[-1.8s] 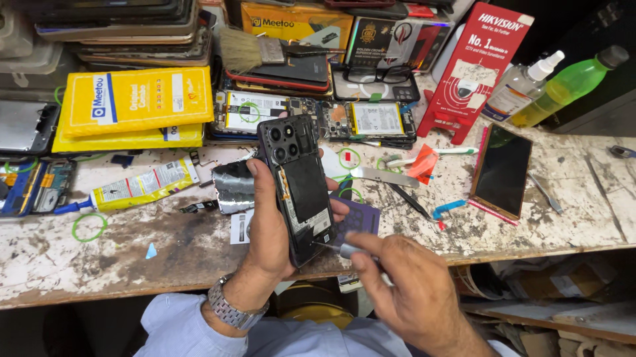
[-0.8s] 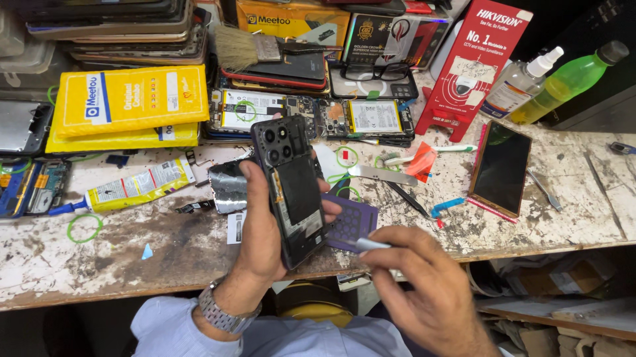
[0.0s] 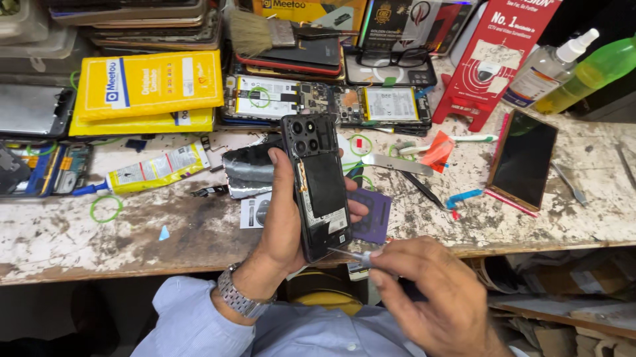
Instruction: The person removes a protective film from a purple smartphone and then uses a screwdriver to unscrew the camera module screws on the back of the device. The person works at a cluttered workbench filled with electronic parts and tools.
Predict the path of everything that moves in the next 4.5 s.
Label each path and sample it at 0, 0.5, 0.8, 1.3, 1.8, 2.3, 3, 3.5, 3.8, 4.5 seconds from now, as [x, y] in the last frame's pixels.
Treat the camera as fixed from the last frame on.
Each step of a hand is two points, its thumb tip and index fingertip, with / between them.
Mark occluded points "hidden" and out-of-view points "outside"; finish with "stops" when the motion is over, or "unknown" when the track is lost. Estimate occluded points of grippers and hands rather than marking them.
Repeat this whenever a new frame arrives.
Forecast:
purple smartphone with back cover removed: [317, 186] [317, 185] [314, 184] [314, 183] [310, 179] [310, 177] [304, 193] [323, 195] [315, 187] [314, 179]
silver precision screwdriver: [368, 259] [344, 259] [340, 257] [340, 260] [343, 256] [355, 256] [388, 224] [379, 241] [346, 273] [341, 267]
left hand: [270, 153]/[346, 176] [270, 155]/[348, 175] [268, 155]/[340, 159] [267, 155]/[337, 151] [262, 152]/[334, 151] [263, 150]/[334, 148] [255, 166]/[329, 163] [276, 162]/[346, 179] [261, 154]/[340, 162] [269, 150]/[346, 172]
right hand: [374, 268]/[382, 253] [348, 272]/[354, 257] [355, 287]/[348, 262] [353, 278]/[349, 248] [356, 276]/[354, 241] [354, 274]/[359, 236] [387, 236]/[388, 220] [392, 253]/[398, 239] [353, 288]/[359, 270] [341, 286]/[345, 261]

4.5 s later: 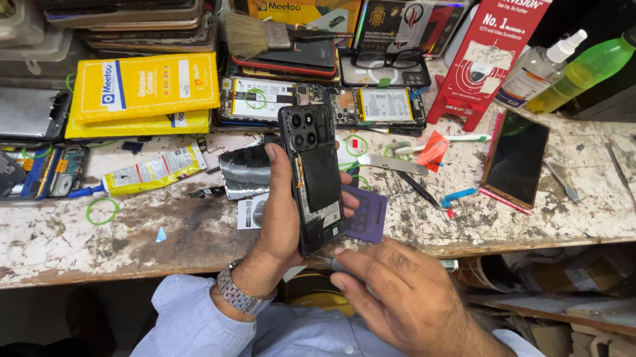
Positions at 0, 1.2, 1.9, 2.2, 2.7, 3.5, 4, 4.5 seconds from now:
purple smartphone with back cover removed: [312, 178] [308, 171] [301, 168] [302, 168] [302, 165] [295, 164] [295, 169] [293, 172]
silver precision screwdriver: [339, 264] [355, 247] [343, 252] [348, 250] [348, 245] [388, 224] [438, 216] [347, 276]
left hand: [268, 151]/[343, 172] [261, 144]/[330, 145] [252, 143]/[323, 145] [254, 143]/[324, 142] [255, 140]/[325, 146] [249, 142]/[317, 135] [246, 147]/[319, 143] [241, 159]/[311, 136]
right hand: [338, 282]/[342, 257] [350, 267]/[351, 232] [343, 266]/[349, 241] [338, 269]/[351, 228] [343, 258]/[346, 236] [394, 244]/[393, 229] [423, 221]/[425, 213] [318, 255]/[322, 243]

